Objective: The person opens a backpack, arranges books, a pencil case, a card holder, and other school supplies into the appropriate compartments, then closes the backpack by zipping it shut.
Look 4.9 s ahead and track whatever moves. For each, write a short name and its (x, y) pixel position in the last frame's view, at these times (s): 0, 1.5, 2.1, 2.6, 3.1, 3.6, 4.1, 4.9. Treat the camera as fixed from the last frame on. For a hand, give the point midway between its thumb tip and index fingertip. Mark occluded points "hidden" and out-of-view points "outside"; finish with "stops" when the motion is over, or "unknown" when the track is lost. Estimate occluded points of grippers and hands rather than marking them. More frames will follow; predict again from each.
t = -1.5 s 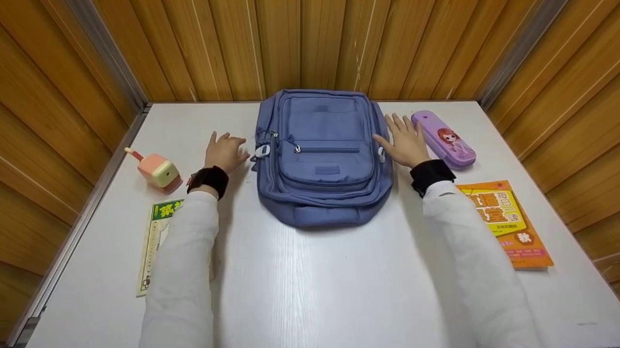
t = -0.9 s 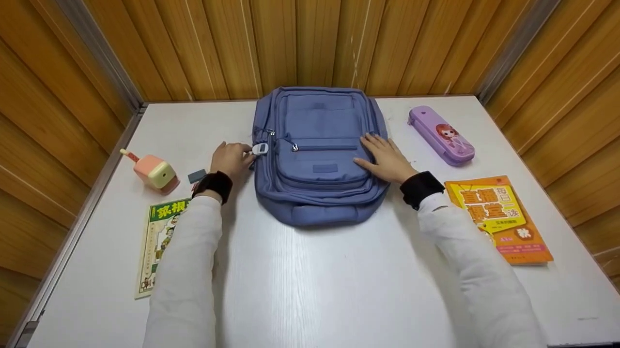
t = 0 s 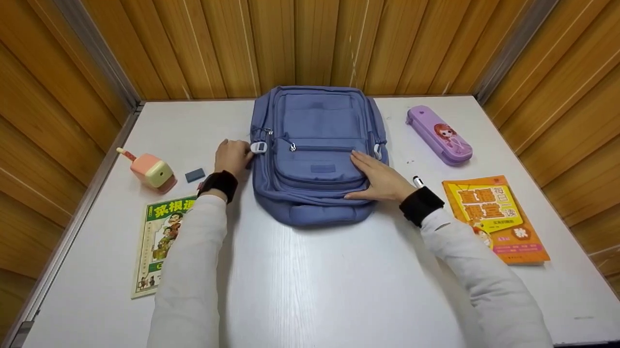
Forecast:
left hand: (254, 158) (248, 174) (247, 185) (247, 195) (252, 203) (265, 209) (279, 207) (307, 208)

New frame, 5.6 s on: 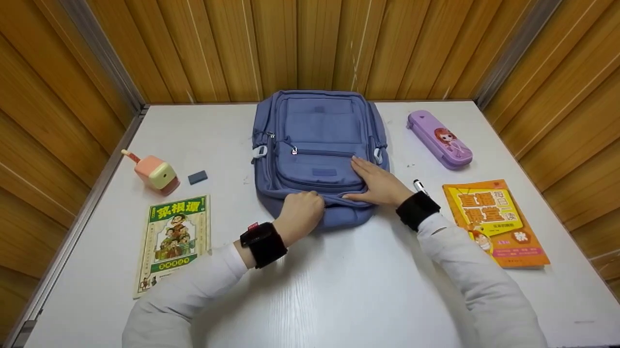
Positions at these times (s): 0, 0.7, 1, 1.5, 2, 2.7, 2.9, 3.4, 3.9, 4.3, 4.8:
left hand: (322, 211) (317, 204) (314, 194) stops

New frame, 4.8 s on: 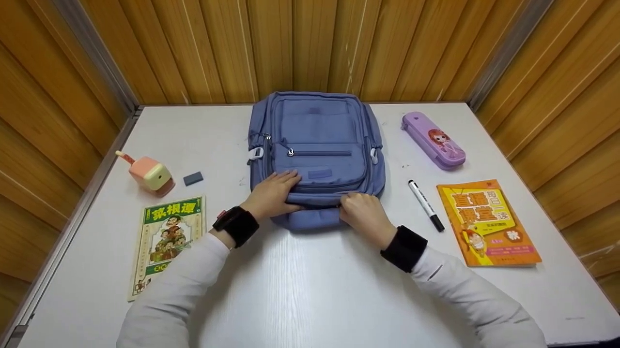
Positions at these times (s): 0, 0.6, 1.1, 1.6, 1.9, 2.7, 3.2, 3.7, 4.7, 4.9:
right hand: (353, 212) (367, 211) (387, 208) (399, 194) (399, 183) (394, 162) (392, 158) (391, 157) (343, 189) (339, 196)

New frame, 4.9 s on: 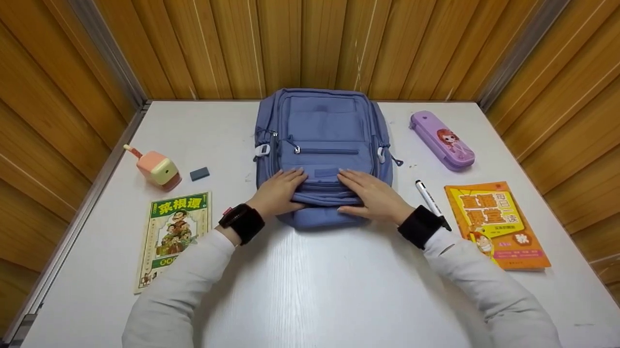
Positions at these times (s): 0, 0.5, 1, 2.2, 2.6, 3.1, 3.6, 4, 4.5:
green and cream book: (176, 239) (176, 239) (176, 239) (176, 239) (177, 238) (182, 231) (200, 219) (226, 211) (271, 208)
right hand: (345, 195) (345, 193) (345, 189) (352, 148) stops

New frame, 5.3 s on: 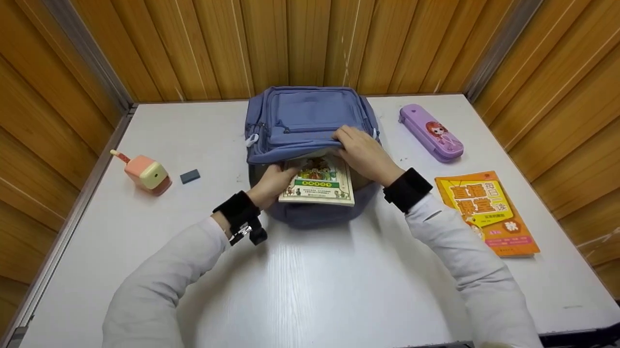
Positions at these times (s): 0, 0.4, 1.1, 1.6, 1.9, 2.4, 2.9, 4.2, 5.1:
left hand: (302, 168) (304, 159) (296, 150) unknown
right hand: (339, 148) (339, 147) (338, 149) (338, 149) (338, 150) (338, 151) (338, 151) (339, 153) (413, 165)

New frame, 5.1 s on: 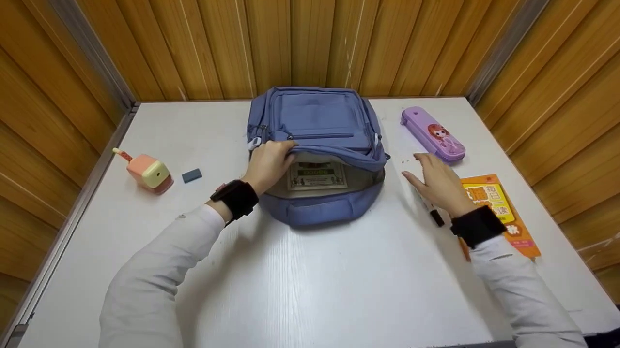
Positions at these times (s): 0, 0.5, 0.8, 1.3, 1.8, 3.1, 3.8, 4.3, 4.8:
orange book: (494, 213) (494, 213) (494, 213) (486, 218) (484, 219) (482, 216) (444, 200) (383, 222) (340, 205)
right hand: (415, 167) (479, 198) (490, 206) (500, 215) (503, 212) (513, 201) (466, 186) (401, 202) (361, 189)

